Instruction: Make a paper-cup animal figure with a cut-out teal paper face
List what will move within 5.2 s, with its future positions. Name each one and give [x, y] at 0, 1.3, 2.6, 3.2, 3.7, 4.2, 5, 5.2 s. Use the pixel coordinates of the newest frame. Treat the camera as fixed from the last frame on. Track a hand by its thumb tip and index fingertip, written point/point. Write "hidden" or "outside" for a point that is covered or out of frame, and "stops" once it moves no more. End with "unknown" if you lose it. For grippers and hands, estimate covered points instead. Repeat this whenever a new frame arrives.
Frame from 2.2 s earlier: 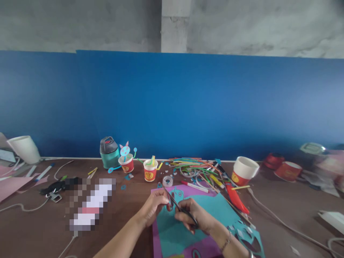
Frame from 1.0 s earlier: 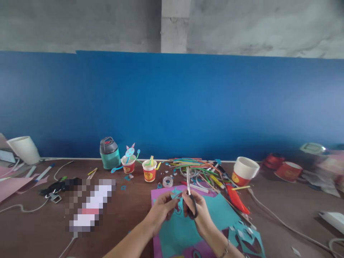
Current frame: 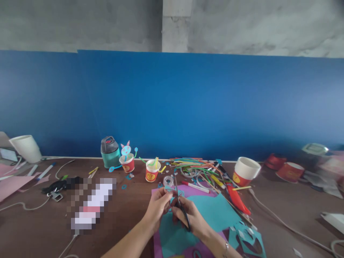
left hand: [174, 191]/[169, 198] [172, 190]/[167, 196] [171, 194]/[166, 198] [173, 194]/[166, 198] [172, 191]/[169, 200] [173, 193]/[171, 203] stops
right hand: [171, 207]/[173, 210] [169, 209]/[175, 214] [172, 213]/[176, 215] [171, 213]/[176, 216] [171, 212]/[175, 215] [172, 214]/[176, 215] stops

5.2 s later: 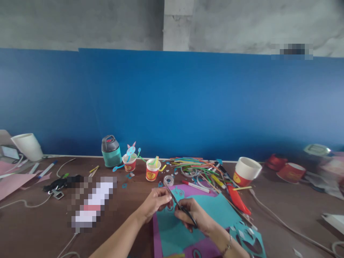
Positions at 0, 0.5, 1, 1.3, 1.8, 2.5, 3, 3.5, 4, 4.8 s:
black-handled scissors: [180, 206] [182, 199] [183, 198] [182, 197] [180, 202] [182, 199] [185, 196] [186, 196] [179, 201] [180, 202]
small teal paper piece with drawn ears: [171, 204] [175, 199] [177, 203] [175, 199] [171, 202] [174, 199] [178, 203] [178, 203] [172, 199] [174, 199]
left hand: [174, 196]/[169, 203] [175, 201]/[171, 207] [177, 212]/[173, 211] [176, 198]/[172, 202] [174, 196]/[170, 199] [175, 197]/[171, 200] [180, 205]/[174, 204] [179, 199]/[174, 200] [173, 188]/[169, 195] [174, 190]/[173, 198]
right hand: [173, 213]/[177, 217] [174, 205]/[177, 208] [176, 203]/[180, 207] [175, 203]/[178, 205] [172, 209]/[175, 210] [174, 203]/[178, 207] [178, 199]/[180, 202] [179, 197]/[181, 202] [171, 206]/[174, 209] [172, 206]/[175, 208]

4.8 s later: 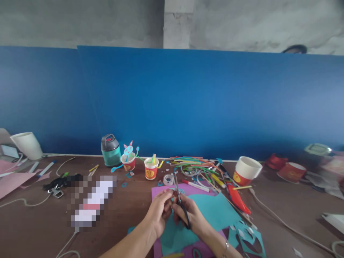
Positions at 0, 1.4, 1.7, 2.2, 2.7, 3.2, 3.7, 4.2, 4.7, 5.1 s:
black-handled scissors: [180, 201] [182, 200] [191, 194] [190, 194] [190, 194] [179, 203] [179, 201] [180, 206] [178, 205] [178, 203]
small teal paper piece with drawn ears: [174, 199] [174, 200] [175, 202] [176, 202] [175, 192] [166, 179] [172, 185] [171, 194] [169, 191] [170, 191]
left hand: [174, 189]/[173, 197] [168, 209]/[170, 200] [168, 210]/[170, 202] [169, 216]/[169, 205] [176, 196]/[172, 196] [167, 183]/[160, 191] [171, 187]/[164, 195] [172, 192]/[168, 196] [173, 188]/[167, 194] [173, 188]/[166, 194]
right hand: [171, 205]/[174, 207] [186, 206]/[178, 197] [189, 197]/[185, 189] [188, 194]/[188, 186] [180, 194]/[184, 189] [172, 207]/[173, 208] [171, 208]/[175, 212] [173, 211]/[178, 217] [168, 210]/[173, 211] [167, 208]/[174, 210]

